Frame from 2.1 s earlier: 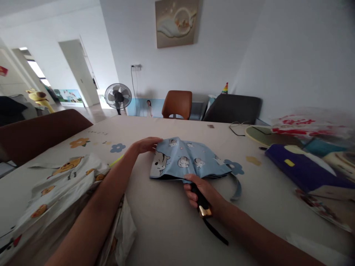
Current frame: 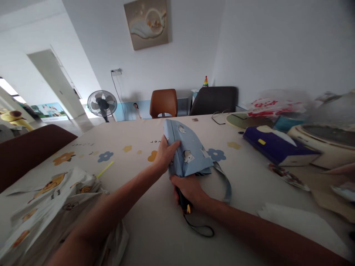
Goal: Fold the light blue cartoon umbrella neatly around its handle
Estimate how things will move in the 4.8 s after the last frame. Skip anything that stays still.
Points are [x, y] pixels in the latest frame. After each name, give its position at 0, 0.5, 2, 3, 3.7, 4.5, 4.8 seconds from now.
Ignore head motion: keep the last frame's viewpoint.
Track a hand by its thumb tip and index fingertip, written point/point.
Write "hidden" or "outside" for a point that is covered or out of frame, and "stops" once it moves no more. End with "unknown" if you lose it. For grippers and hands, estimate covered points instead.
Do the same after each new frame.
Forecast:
light blue cartoon umbrella: [183, 155] [181, 151] [182, 162] [182, 159] [184, 161] [177, 157] [179, 157]
left hand: [180, 141]/[174, 136] [175, 131]/[181, 136] [174, 147]/[166, 138] [213, 157]/[213, 162] [157, 134]/[159, 132] [140, 143]/[141, 141] [130, 153]/[132, 151]
right hand: [171, 180]/[176, 188] [173, 175]/[181, 181] [167, 178]/[173, 180] [170, 175]/[171, 178] [166, 177]/[171, 180] [168, 174]/[173, 178] [174, 181]/[177, 183]

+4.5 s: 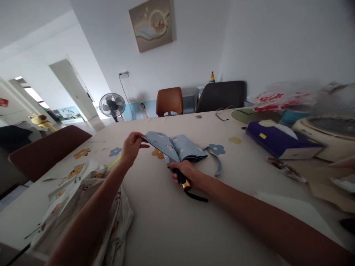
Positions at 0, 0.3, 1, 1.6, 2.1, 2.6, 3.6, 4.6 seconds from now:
light blue cartoon umbrella: [175, 151] [178, 151] [179, 143] [176, 144] [174, 143] [175, 141] [176, 141] [172, 149]
left hand: [143, 138]/[143, 137] [135, 147]/[136, 146] [179, 148]/[173, 144] [179, 152]/[177, 149] [175, 151]/[175, 152] unknown
right hand: [168, 165]/[172, 168] [174, 172]/[176, 173] [172, 164]/[172, 165] [172, 168]/[174, 173] [168, 167]/[170, 168] [171, 164]/[174, 169] [175, 150]/[180, 163] [169, 167]/[172, 174]

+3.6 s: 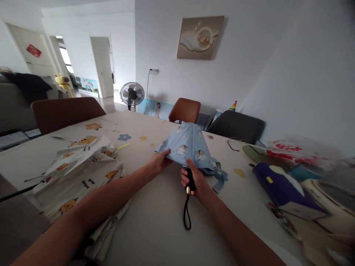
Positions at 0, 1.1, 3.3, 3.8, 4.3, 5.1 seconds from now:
light blue cartoon umbrella: [189, 150] [184, 156] [191, 167] [176, 162] [186, 157] [181, 153]
left hand: [171, 150]/[170, 150] [185, 154]/[187, 144] [178, 134]/[179, 129] [177, 139]/[177, 141] [185, 151]/[174, 139] [178, 145]/[178, 145]
right hand: [186, 158]/[187, 172] [174, 171]/[176, 179] unknown

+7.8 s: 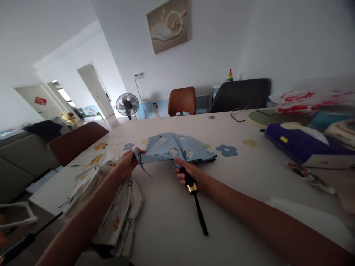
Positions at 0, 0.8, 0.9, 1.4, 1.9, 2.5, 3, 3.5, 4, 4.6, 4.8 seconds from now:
light blue cartoon umbrella: [177, 151] [175, 152] [176, 153] [171, 155] [170, 155] [170, 155] [170, 155] [167, 156] [170, 154] [173, 152] [175, 152]
left hand: [139, 149]/[141, 151] [138, 161]/[142, 158] [138, 160]/[143, 156] [152, 135]/[151, 133] [149, 146]/[152, 143] [144, 146]/[148, 144] [150, 142]/[153, 143] [141, 144]/[141, 150] [143, 146]/[142, 139] [147, 143]/[147, 146] [149, 146]/[150, 148]
right hand: [174, 157]/[178, 169] [174, 164]/[179, 171] [173, 166]/[178, 173] [171, 171]/[177, 179] [171, 170]/[177, 178] [171, 169]/[178, 176] [171, 169]/[177, 175] [172, 169]/[178, 176] [174, 158]/[177, 172] [173, 165]/[178, 174] [174, 165]/[179, 174]

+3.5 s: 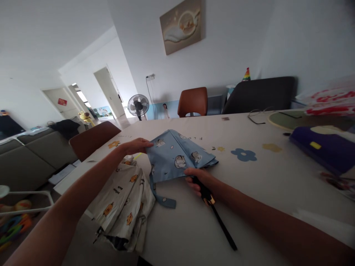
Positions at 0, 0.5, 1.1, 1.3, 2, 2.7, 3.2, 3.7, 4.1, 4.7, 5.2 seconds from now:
light blue cartoon umbrella: [180, 157] [183, 155] [186, 154] [188, 153] [189, 156] [188, 155] [184, 153] [182, 154] [191, 159] [198, 161] [195, 156]
left hand: [154, 144]/[154, 150] [156, 146]/[155, 140] [159, 143]/[159, 146] [161, 146]/[162, 149] [182, 137]/[172, 128] [185, 146]/[172, 139] [184, 143]/[186, 146] [182, 146]/[182, 149] [177, 147]/[172, 145] [206, 151]/[201, 145] [192, 154]/[191, 154]
right hand: [184, 171]/[191, 179] [187, 160]/[191, 174] [186, 167]/[192, 176] [187, 167]/[192, 177] [183, 173]/[188, 180] [183, 176]/[188, 181] [184, 169]/[191, 178] [181, 170]/[184, 178] [181, 172]/[184, 180] [182, 172]/[185, 177] [183, 176]/[187, 179]

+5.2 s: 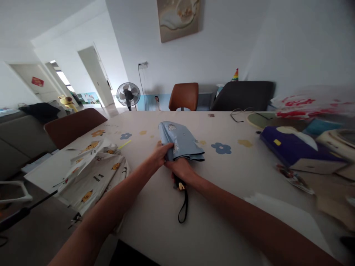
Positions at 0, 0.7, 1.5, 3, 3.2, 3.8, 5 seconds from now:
light blue cartoon umbrella: [179, 146] [170, 142] [175, 144] [184, 148] [180, 147] [174, 145] [167, 143]
left hand: [176, 144]/[175, 144] [166, 136]/[168, 139] [171, 138]/[172, 143] [173, 125]/[178, 127] [154, 126]/[157, 126] [142, 151]/[145, 151] [153, 114]/[150, 120]
right hand: [165, 164]/[168, 167] [172, 143]/[158, 156] [160, 161]/[157, 162] [164, 162]/[170, 166] [165, 160]/[170, 165] [169, 150]/[172, 160] [164, 161]/[169, 171]

